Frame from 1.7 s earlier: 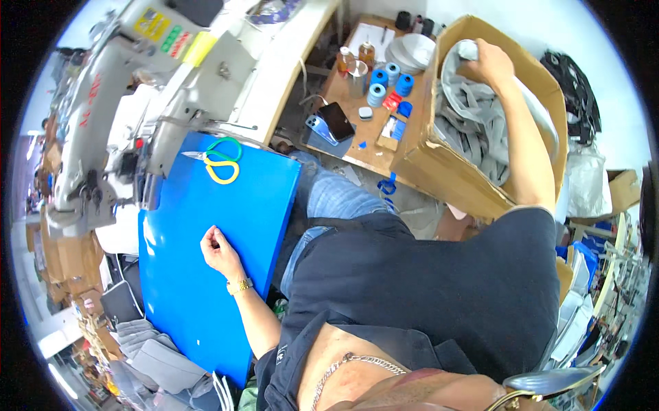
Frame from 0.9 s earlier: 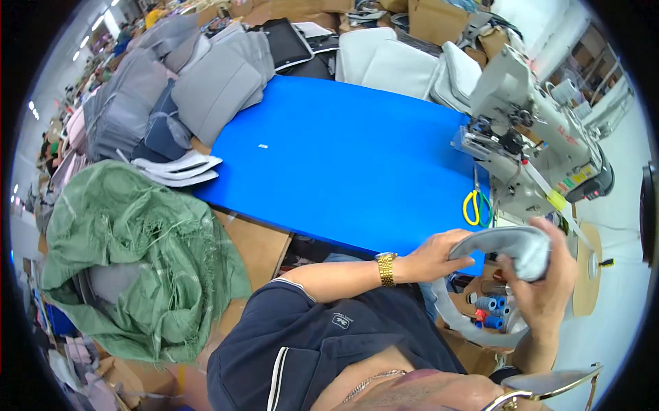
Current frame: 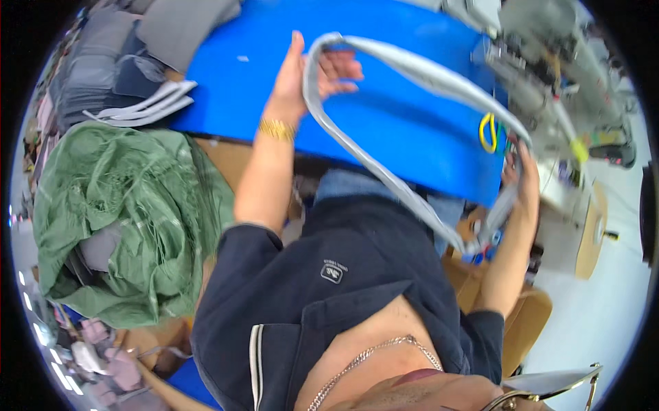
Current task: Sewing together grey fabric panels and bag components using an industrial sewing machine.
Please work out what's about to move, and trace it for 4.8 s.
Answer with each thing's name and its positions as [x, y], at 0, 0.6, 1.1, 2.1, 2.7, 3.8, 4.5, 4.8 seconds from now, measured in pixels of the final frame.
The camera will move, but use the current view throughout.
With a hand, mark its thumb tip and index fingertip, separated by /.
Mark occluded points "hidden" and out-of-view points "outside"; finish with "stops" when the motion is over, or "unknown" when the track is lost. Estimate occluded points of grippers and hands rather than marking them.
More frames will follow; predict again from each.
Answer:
grey zippered fabric loop: [417, 70] [403, 78] [451, 102] [422, 129] [444, 112] [443, 78] [438, 78] [439, 82]
grey fabric bag panel: [100, 248] [100, 248] [100, 248] [100, 248] [100, 248] [100, 248] [99, 247] [66, 260]
left hand: [292, 34]/[349, 50] [320, 137]/[318, 135] [389, 90]/[402, 103] [330, 132]/[339, 83] [362, 58]/[347, 44] [73, 236]/[74, 227] [98, 254]/[107, 266] [45, 280]/[53, 296]
right hand: [521, 146]/[510, 139] [476, 175]/[451, 163] [466, 191]/[439, 176] [513, 189]/[497, 165] [471, 186]/[464, 187] [461, 133]/[457, 143] [457, 132]/[454, 142] [454, 134]/[450, 141]

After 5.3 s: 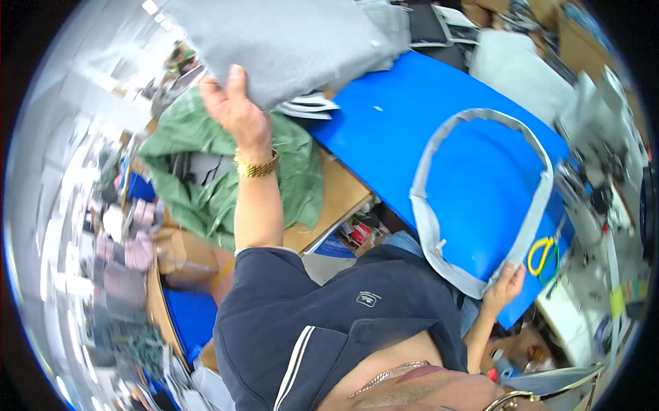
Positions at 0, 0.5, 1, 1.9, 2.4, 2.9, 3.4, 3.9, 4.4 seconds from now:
grey zippered fabric loop: [537, 211] [531, 242] [564, 218] [487, 177] [516, 166] [469, 192] [465, 191] [478, 179] [481, 182]
grey fabric bag panel: [283, 41] [408, 129] [428, 152] [448, 186] [448, 186] [448, 186] [448, 186] [462, 179] [470, 174]
left hand: [235, 70]/[226, 69] [369, 153]/[355, 162] [365, 138]/[372, 132] [499, 154]/[503, 147] [538, 95]/[536, 88] [477, 171]/[477, 168] [471, 176]/[470, 172] [488, 161]/[488, 158] [487, 160]/[487, 155]
right hand: [508, 263]/[508, 259] [505, 293]/[502, 287] [548, 305]/[534, 291] [491, 186]/[490, 190] [538, 147]/[519, 145] [477, 197]/[473, 198] [473, 198]/[474, 203] [488, 180]/[493, 184] [487, 191]/[492, 196]

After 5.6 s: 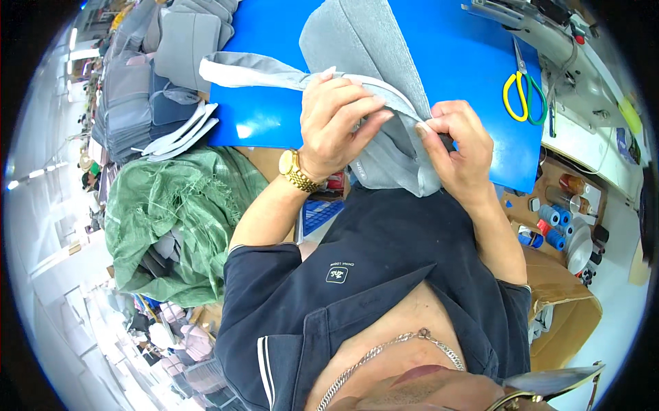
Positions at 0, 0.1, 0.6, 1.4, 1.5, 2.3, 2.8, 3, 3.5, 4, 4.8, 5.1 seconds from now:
grey zippered fabric loop: [376, 90] [376, 86] [414, 106] [420, 88] [421, 82] [422, 80] [418, 78] [418, 78] [419, 77] [423, 76] [459, 30] [467, 28]
grey fabric bag panel: [366, 62] [365, 58] [391, 120] [394, 97] [395, 91] [388, 76] [387, 77] [386, 77] [384, 76] [376, 76] [433, 26] [447, 18]
left hand: [382, 115]/[381, 108] [383, 110]/[386, 100] [410, 74]/[405, 62] [420, 57]/[415, 49] [417, 52]/[412, 44] [418, 53]/[407, 39] [413, 48]/[405, 42] [411, 47]/[404, 42] [419, 39]/[414, 36] [417, 44]/[413, 42] outside outside
right hand: [420, 130]/[432, 129] [419, 130]/[430, 126] [429, 114]/[442, 119] [438, 102]/[440, 102] [438, 99]/[441, 100] [439, 92]/[444, 93] [436, 92]/[442, 94] [434, 92]/[442, 95] [435, 87]/[442, 94] [440, 88]/[445, 94] [482, 43]/[484, 57] [491, 38]/[492, 57]

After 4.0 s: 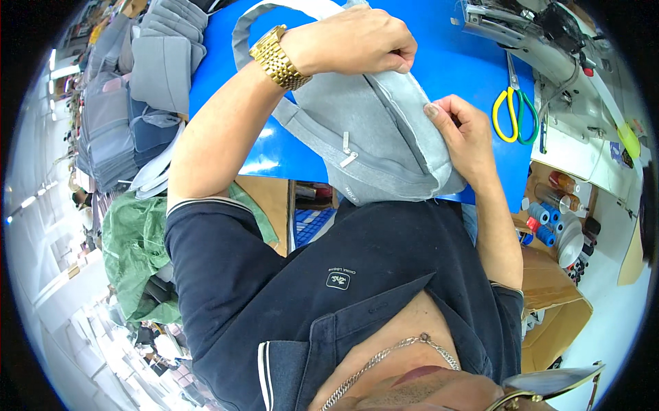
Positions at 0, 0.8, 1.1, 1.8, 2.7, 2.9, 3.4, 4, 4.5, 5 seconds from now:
grey zippered fabric loop: [407, 98] [448, 48] [456, 43] [452, 35] [444, 61] [442, 55] [431, 56] [417, 71] [421, 62] [410, 67]
grey fabric bag panel: [355, 115] [403, 78] [413, 68] [412, 0] outside outside outside outside outside outside
left hand: [400, 63]/[395, 60] [433, 2]/outside [444, 0]/outside [425, 66]/[462, 52] [445, 72]/[471, 36] [436, 53]/[465, 24] [439, 52]/[463, 32] [447, 64]/[459, 36] [442, 56]/[459, 21] [448, 54]/[453, 18]
right hand: [425, 110]/[431, 114] [474, 63]/[475, 76] [484, 57]/[483, 75] [473, 76]/[463, 53] [462, 61]/[453, 32] [463, 45]/[452, 23] [450, 73]/[435, 68] [415, 56]/[430, 70] [421, 39]/[422, 52] [434, 33]/[427, 51]

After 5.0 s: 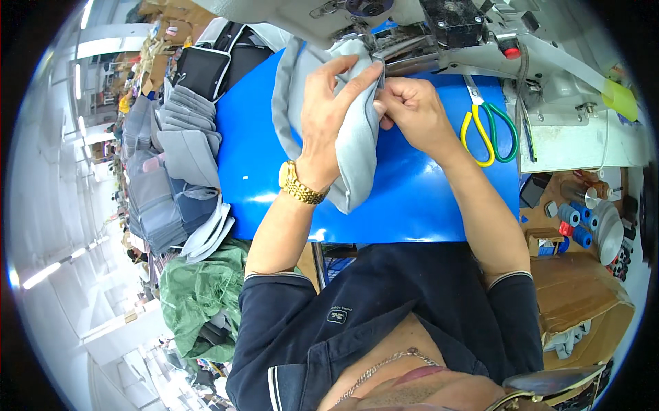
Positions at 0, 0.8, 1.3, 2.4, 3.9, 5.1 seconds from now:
grey zippered fabric loop: [358, 134] [388, 138] [383, 140] [376, 120] [375, 160] [390, 156]
grey fabric bag panel: [306, 77] [366, 184] [358, 167] [306, 81] [405, 202] [434, 198]
left hand: [386, 107]/[377, 67] [384, 106]/[377, 78] [383, 126]/[387, 94] [376, 112]/[387, 83] [378, 102]/[377, 69] [370, 91]/[372, 62]
right hand: [372, 88]/[376, 106] [389, 88]/[407, 104] [403, 117]/[425, 122] [388, 95]/[396, 111] [386, 81]/[402, 90] [392, 96]/[414, 104]

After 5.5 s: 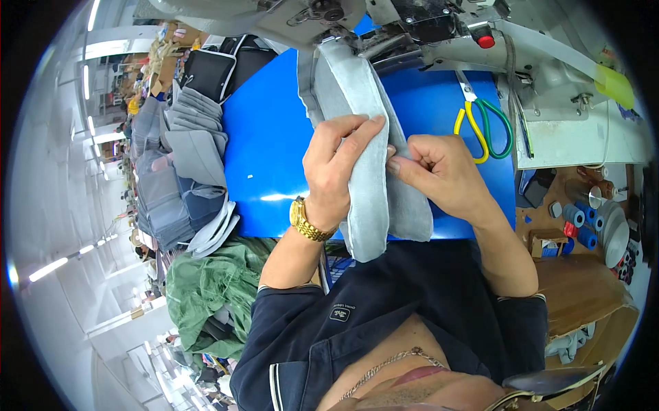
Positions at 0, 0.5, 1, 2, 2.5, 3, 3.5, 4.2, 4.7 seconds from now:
grey zippered fabric loop: [368, 164] [358, 137] [366, 131] [355, 115] [347, 120] [368, 136] [372, 142] [363, 110] [353, 88]
grey fabric bag panel: [407, 195] [396, 151] [323, 76] [311, 64] [307, 64] [338, 171] [314, 93] [305, 65] [307, 80]
left hand: [385, 149]/[381, 120] [377, 112]/[368, 74] [371, 133]/[375, 101] [363, 105]/[362, 76] [356, 105]/[359, 78] [354, 98]/[367, 75] [364, 141]/[382, 118] [341, 98]/[363, 78] [360, 127]/[350, 116]
right hand: [392, 165]/[420, 175] [371, 105]/[398, 114] [376, 136]/[401, 147] [357, 100]/[370, 107] [358, 109]/[376, 117] [377, 109]/[399, 114] [390, 146]/[405, 152] [379, 91]/[400, 101] [374, 114]/[389, 123]

